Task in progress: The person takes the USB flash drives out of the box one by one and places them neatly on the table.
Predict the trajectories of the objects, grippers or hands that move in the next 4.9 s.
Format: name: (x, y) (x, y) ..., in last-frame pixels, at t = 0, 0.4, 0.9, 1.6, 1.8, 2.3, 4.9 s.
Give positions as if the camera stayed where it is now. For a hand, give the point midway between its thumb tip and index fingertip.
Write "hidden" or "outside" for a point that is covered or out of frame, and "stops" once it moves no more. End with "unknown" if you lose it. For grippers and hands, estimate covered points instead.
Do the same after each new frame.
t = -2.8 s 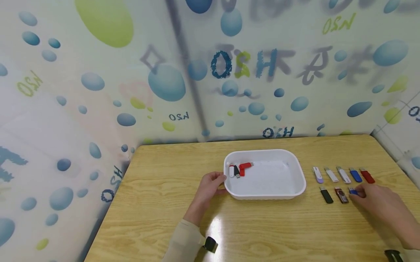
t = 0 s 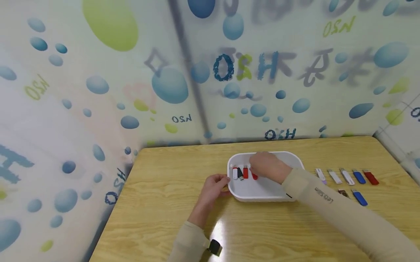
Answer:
red rounded USB flash drive: (254, 175) (254, 175) (259, 168) (267, 157) (279, 155) (309, 155) hidden
right hand: (251, 171) (249, 172) (249, 171) (265, 162) (275, 159) (303, 159) unknown

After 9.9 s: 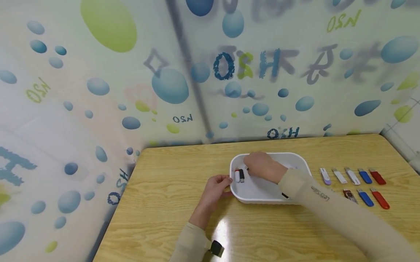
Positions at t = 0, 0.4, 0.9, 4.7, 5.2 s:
red rectangular USB flash drive: (249, 170) (253, 165) (265, 158) hidden hidden
right hand: (246, 170) (252, 169) (262, 163) unknown

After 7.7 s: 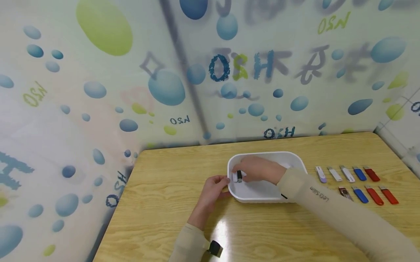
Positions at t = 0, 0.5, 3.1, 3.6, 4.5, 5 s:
black USB flash drive: (240, 175) (241, 179) (378, 196) (346, 211) (345, 214) (345, 217)
right hand: (235, 177) (238, 182) (372, 201) (339, 214) (339, 217) (337, 201)

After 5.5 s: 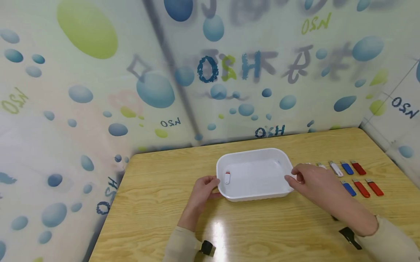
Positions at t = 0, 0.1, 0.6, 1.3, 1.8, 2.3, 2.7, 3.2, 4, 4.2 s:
white and red USB flash drive: (227, 178) (227, 178) (227, 178) (227, 177) hidden hidden hidden (231, 172) (245, 165) (248, 166)
right hand: (287, 181) (277, 180) (242, 178) (225, 179) (223, 179) (224, 179) (226, 180) (231, 177) (242, 170) (245, 169)

